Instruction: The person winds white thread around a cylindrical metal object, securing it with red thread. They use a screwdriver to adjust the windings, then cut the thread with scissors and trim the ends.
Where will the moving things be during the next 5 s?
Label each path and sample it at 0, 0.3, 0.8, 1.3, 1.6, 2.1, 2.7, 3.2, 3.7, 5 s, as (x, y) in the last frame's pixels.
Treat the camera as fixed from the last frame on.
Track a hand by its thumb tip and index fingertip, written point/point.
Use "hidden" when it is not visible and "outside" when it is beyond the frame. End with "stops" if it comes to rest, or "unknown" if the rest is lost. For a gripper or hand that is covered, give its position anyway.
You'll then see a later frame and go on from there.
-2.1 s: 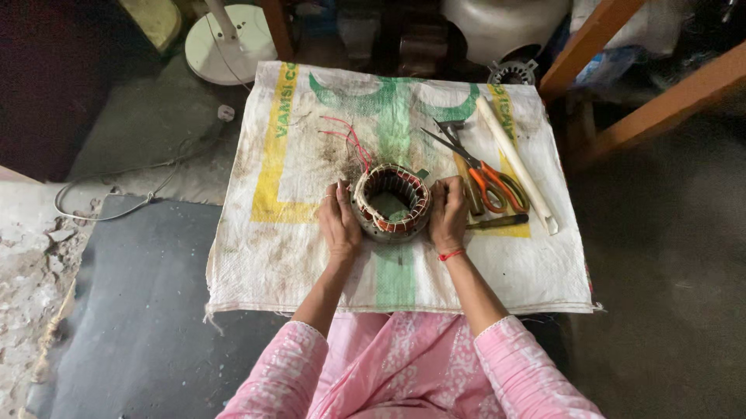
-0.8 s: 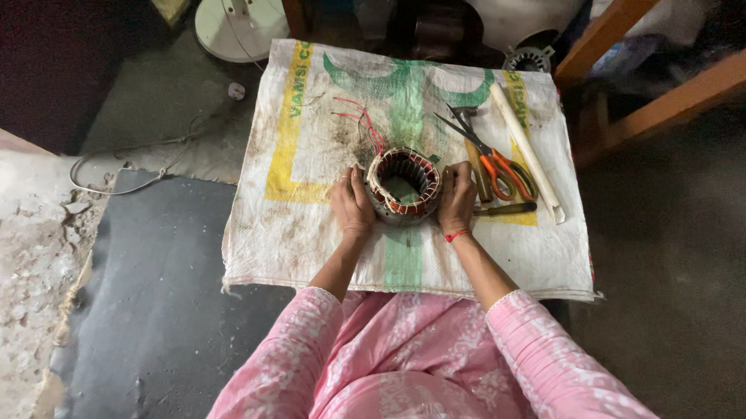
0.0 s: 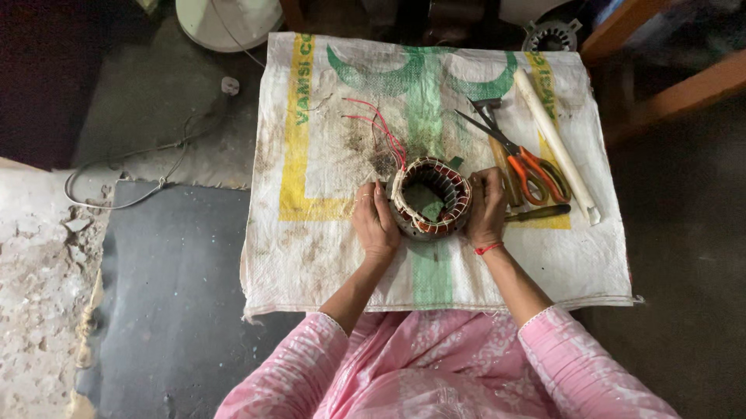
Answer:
small dark green strip: (455, 164) (455, 164) (455, 164) (455, 164) (455, 164) (431, 140) (434, 133) stops
left hand: (378, 191)/(380, 182) (376, 193)/(381, 191) (370, 189)/(374, 187) (366, 185)/(368, 182) (365, 185)/(367, 181) (367, 185)/(366, 177) (369, 181)/(367, 172) (370, 178)/(368, 170) (370, 178)/(370, 174) (370, 176)/(374, 181)
right hand: (475, 175)/(475, 182) (473, 180)/(473, 184) (468, 175)/(469, 182) (463, 173)/(464, 178) (461, 174)/(462, 178) (457, 131)/(452, 134) (466, 175)/(465, 180) stops

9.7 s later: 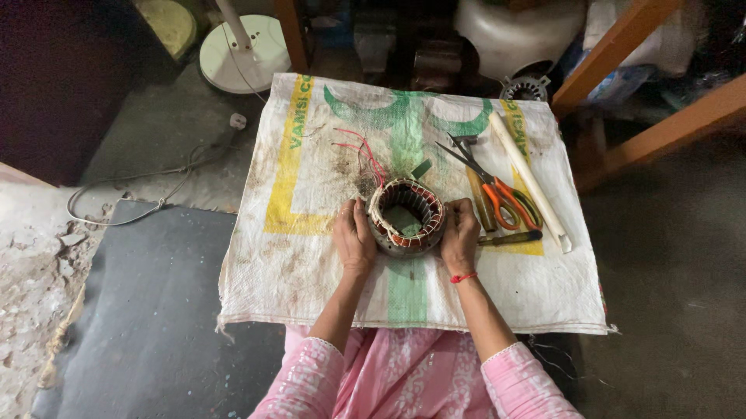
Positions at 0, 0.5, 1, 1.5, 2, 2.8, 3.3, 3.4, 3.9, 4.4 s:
wound metal motor stator with red leads: (407, 218) (406, 217) (406, 216) (406, 217) (398, 220) (394, 222) (386, 245) stops
spool of white thread: hidden hidden hidden hidden hidden hidden (449, 209) (449, 209) (471, 218) (473, 217)
left hand: (358, 203)/(361, 208) (358, 204)/(361, 207) (357, 203)/(361, 206) (358, 204)/(361, 206) (353, 183)/(345, 172) (387, 194)/(391, 184) (371, 238)/(383, 187) (370, 238)/(384, 190) (377, 230)/(385, 197) (384, 230)/(386, 198)
right hand: (448, 205)/(447, 210) (449, 206)/(448, 210) (449, 205)/(448, 208) (449, 204)/(448, 208) (443, 205)/(442, 209) (440, 203)/(441, 209) (441, 202)/(442, 210) (441, 201)/(443, 209) (483, 217)/(487, 213) (419, 265)/(445, 214)

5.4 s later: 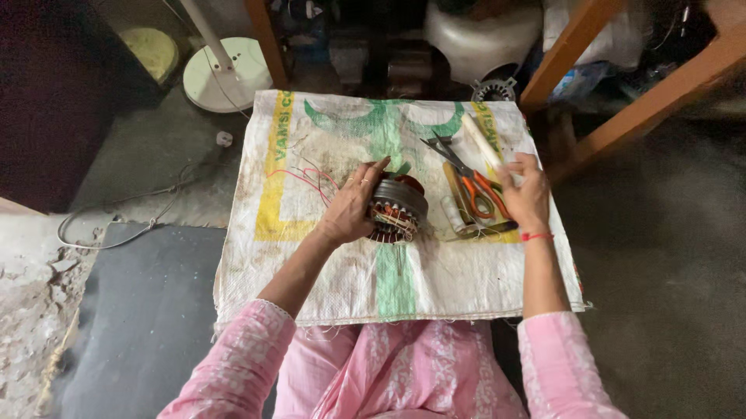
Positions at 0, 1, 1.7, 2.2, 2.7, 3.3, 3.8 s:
white plastic pipe: (490, 155) (416, 207) (403, 217) (408, 198) (403, 193) (396, 191) (390, 206)
left hand: (375, 212)/(384, 163) (366, 215)/(365, 164) (368, 215)/(368, 168) (371, 214)/(370, 164) stops
right hand: (493, 167)/(514, 152) (456, 247)/(456, 220) (447, 243)/(444, 218) (444, 240)/(442, 216) (446, 234)/(444, 209) (440, 232)/(438, 207) (440, 230)/(435, 203)

